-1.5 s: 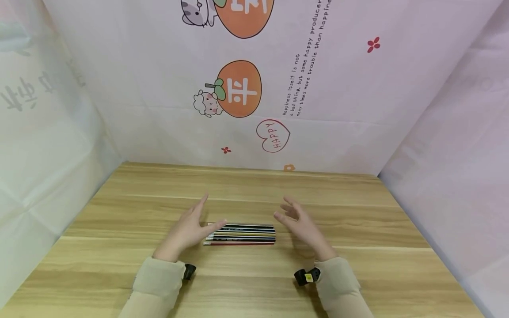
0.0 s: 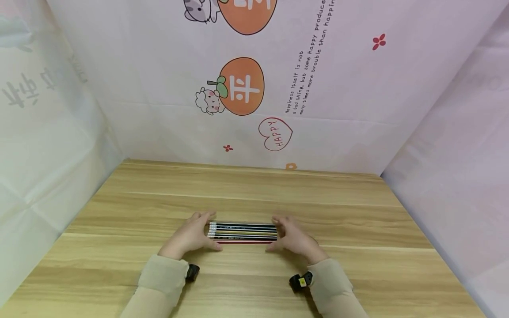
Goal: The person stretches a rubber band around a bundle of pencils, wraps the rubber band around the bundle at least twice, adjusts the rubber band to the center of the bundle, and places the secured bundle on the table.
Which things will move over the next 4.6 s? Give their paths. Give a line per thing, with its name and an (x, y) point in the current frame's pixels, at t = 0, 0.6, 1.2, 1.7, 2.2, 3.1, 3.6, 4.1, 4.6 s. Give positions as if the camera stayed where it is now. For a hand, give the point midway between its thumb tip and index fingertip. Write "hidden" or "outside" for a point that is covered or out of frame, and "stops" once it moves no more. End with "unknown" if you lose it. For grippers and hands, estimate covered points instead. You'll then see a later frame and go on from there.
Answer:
left hand: (225, 228) (225, 233) (224, 233) (226, 235) (227, 239) (229, 242) (228, 243) (227, 243) (232, 240)
right hand: (274, 231) (272, 235) (271, 236) (271, 238) (272, 239) (272, 244) (272, 240) stops

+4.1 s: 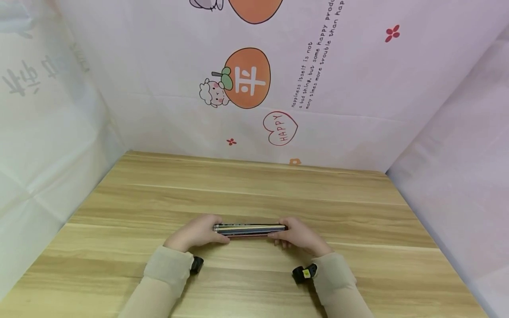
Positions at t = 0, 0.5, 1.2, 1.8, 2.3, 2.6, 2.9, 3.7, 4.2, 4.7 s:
tan rubber band: (319, 242) (319, 242) (319, 242) (319, 242) (319, 242) (319, 242) (319, 242) (319, 242) (313, 245) (306, 224)
left hand: (230, 239) (236, 236) (240, 232) (242, 225) stops
right hand: (274, 236) (276, 234) (276, 232) (276, 232) (278, 229) (285, 220) (295, 213) (310, 227) (312, 237) (307, 215)

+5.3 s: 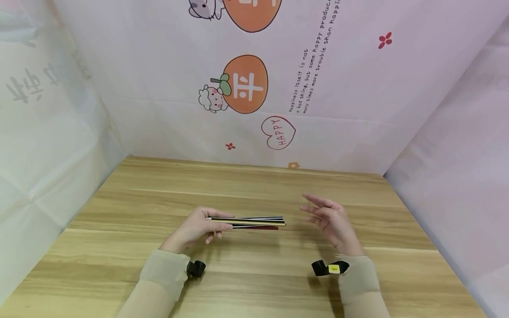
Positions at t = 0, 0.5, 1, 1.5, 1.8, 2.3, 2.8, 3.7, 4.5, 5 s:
bundle of pencils: (246, 223) (246, 221) (247, 219) (249, 219) (251, 219) (253, 219) (255, 218) (254, 212) stops
tan rubber band: (312, 215) (309, 214) (294, 212) (280, 214) (274, 216) (272, 219) (275, 218) (276, 211) (286, 209) (281, 210)
left hand: (237, 224) (237, 222) (238, 221) (240, 220) (243, 221) (243, 219) (244, 217) (243, 213) (241, 211) (239, 210)
right hand: (314, 202) (312, 202) (296, 204) (278, 210) (273, 215) (271, 220) (274, 215) (289, 198) (291, 202) (284, 208)

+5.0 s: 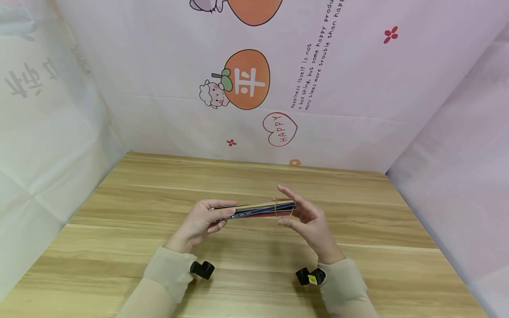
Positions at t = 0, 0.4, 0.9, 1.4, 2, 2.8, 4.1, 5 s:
bundle of pencils: (253, 211) (251, 211) (255, 217) (254, 222) (262, 229) (259, 211) (255, 210) (254, 211)
tan rubber band: (282, 208) (280, 208) (283, 214) (282, 223) (288, 233) (282, 208) (277, 207) (278, 210)
left hand: (240, 208) (239, 208) (243, 213) (246, 218) (250, 225) (248, 210) (243, 207) (242, 210)
right hand: (286, 206) (288, 204) (277, 213) (277, 215) (276, 215) (276, 202) (287, 205) (285, 211)

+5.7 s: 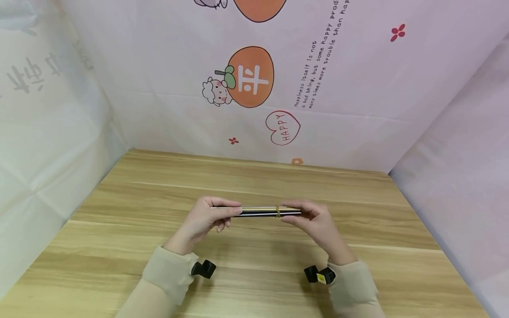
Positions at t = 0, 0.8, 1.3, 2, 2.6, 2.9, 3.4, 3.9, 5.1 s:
bundle of pencils: (257, 211) (261, 217) (262, 221) (264, 218) (260, 219) (260, 220) (260, 217) stops
tan rubber band: (278, 211) (276, 217) (273, 221) (268, 218) (260, 219) (260, 220) (262, 217) stops
left hand: (247, 211) (254, 215) (260, 219) (256, 215) (250, 205) (252, 207) (250, 204) (245, 210) (235, 211)
right hand: (286, 213) (281, 221) (276, 226) (285, 214) unknown

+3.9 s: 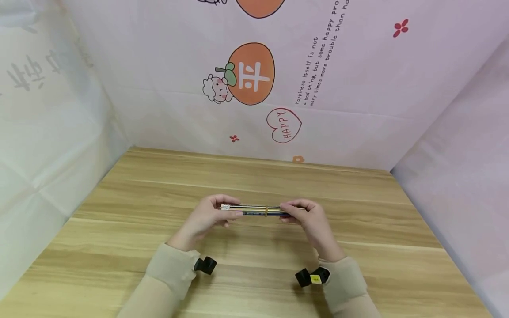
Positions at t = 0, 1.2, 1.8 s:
left hand: (246, 208) (236, 209) (237, 214)

